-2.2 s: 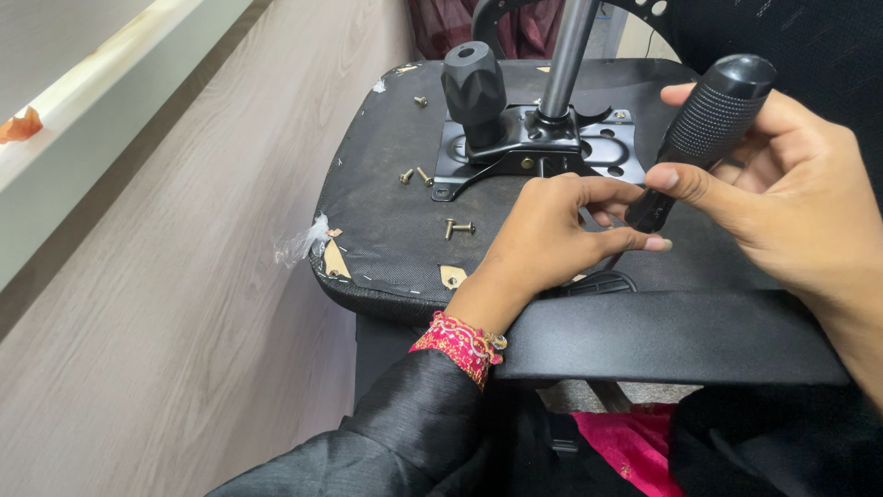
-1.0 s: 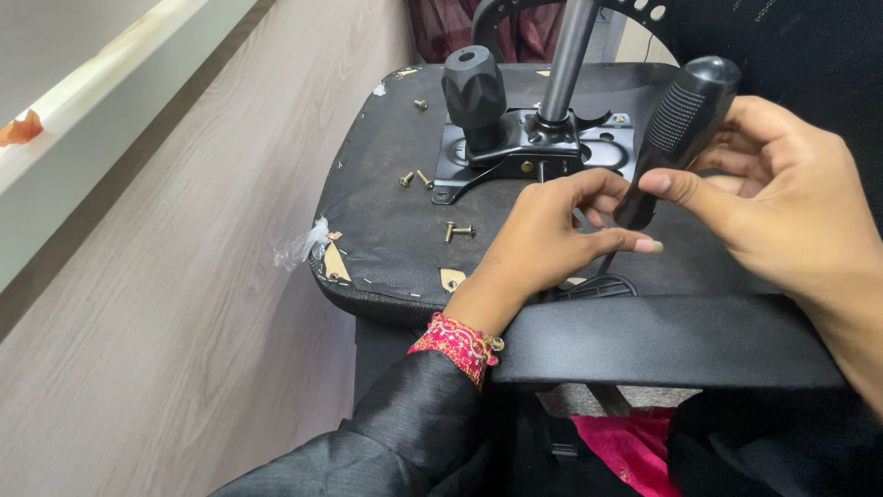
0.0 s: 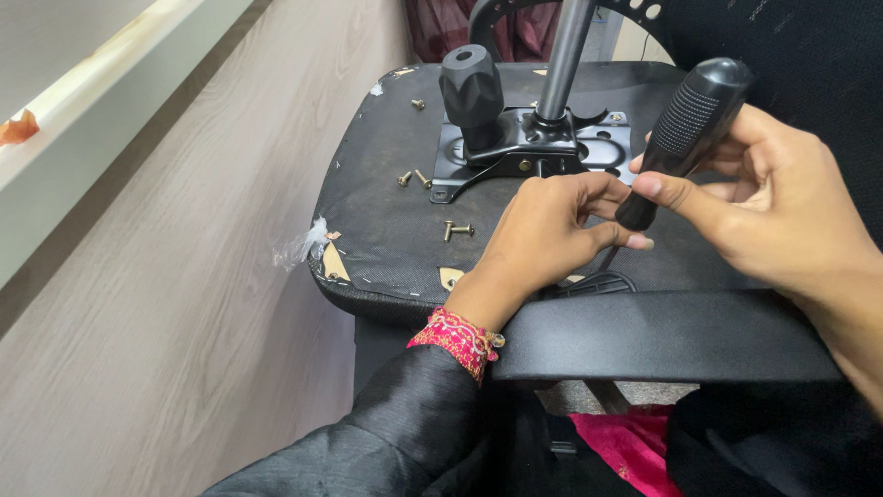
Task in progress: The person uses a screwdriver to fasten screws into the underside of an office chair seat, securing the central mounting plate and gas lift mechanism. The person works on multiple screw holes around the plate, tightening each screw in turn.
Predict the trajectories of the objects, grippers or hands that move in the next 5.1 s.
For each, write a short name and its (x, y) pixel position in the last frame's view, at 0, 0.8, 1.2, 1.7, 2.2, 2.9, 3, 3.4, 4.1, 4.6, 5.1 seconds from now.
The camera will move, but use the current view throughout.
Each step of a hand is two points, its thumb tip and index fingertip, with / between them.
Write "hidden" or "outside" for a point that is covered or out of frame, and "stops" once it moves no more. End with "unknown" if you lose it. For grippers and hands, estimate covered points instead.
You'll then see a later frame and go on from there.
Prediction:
black-handled screwdriver: (676, 145) (685, 154) (693, 163) (679, 152) (685, 154) (669, 173) (664, 170) (650, 137) (669, 143) (673, 143) (656, 144)
left hand: (628, 233)/(631, 202) (658, 258)/(635, 202) (643, 253)/(657, 223) (641, 252)/(635, 211) (646, 252)/(638, 211) (648, 269)/(631, 228) (656, 268)/(642, 224) (633, 228)/(629, 192) (640, 238)/(636, 195) (654, 239)/(636, 215) (648, 226)/(641, 207)
right hand: (643, 188)/(655, 154) (683, 130)/(660, 121) (669, 132)/(665, 148) (647, 162)/(653, 126) (656, 136)/(659, 120) (622, 178)/(662, 178) (618, 180)/(650, 173) (632, 93)/(626, 101) (609, 133)/(647, 132) (621, 148)/(657, 139) (627, 148)/(635, 133)

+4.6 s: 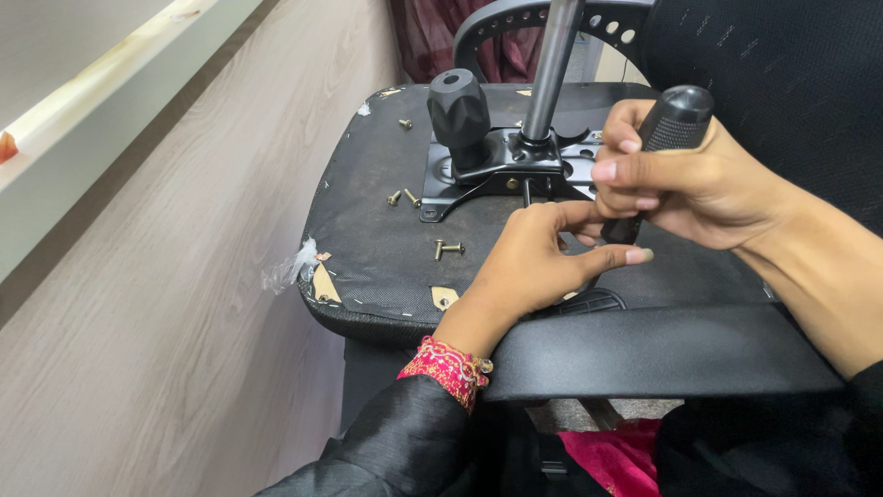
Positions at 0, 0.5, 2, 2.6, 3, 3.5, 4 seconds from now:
left hand: (636, 259)/(619, 235) (630, 246)/(624, 227) (648, 251)/(600, 225) (631, 242)/(618, 219) (634, 247)/(608, 226) (647, 237)/(625, 195) (626, 225)/(620, 194)
right hand: (603, 173)/(636, 165) (608, 174)/(615, 160) (606, 199)/(608, 138) (655, 202)/(645, 151) (640, 220)/(633, 179) (633, 218)/(622, 168) (642, 213)/(627, 172)

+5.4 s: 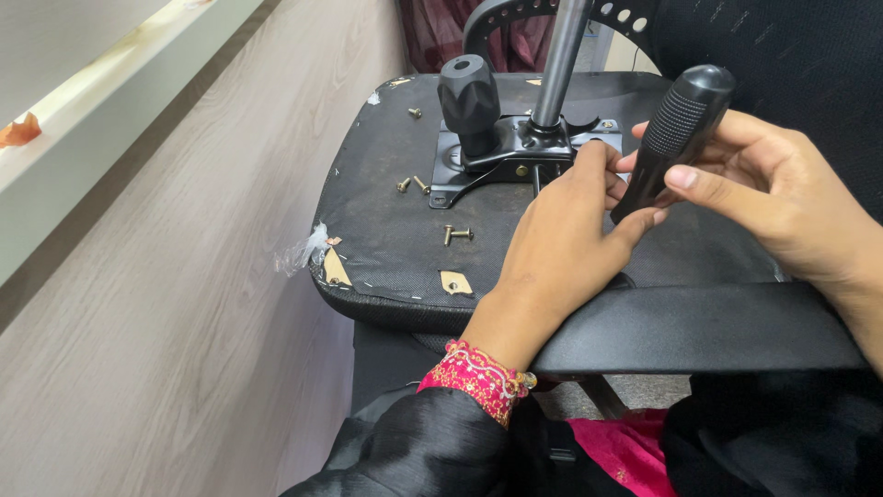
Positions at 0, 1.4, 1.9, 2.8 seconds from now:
black-handled screwdriver: (665, 149) (661, 153) (649, 142) (651, 156)
left hand: (662, 216)/(617, 174) (671, 231)/(611, 211) (644, 209)/(623, 176) (658, 221)/(636, 196)
right hand: (673, 177)/(643, 135) (651, 204)/(635, 159) (661, 191)/(641, 149) (653, 196)/(639, 150)

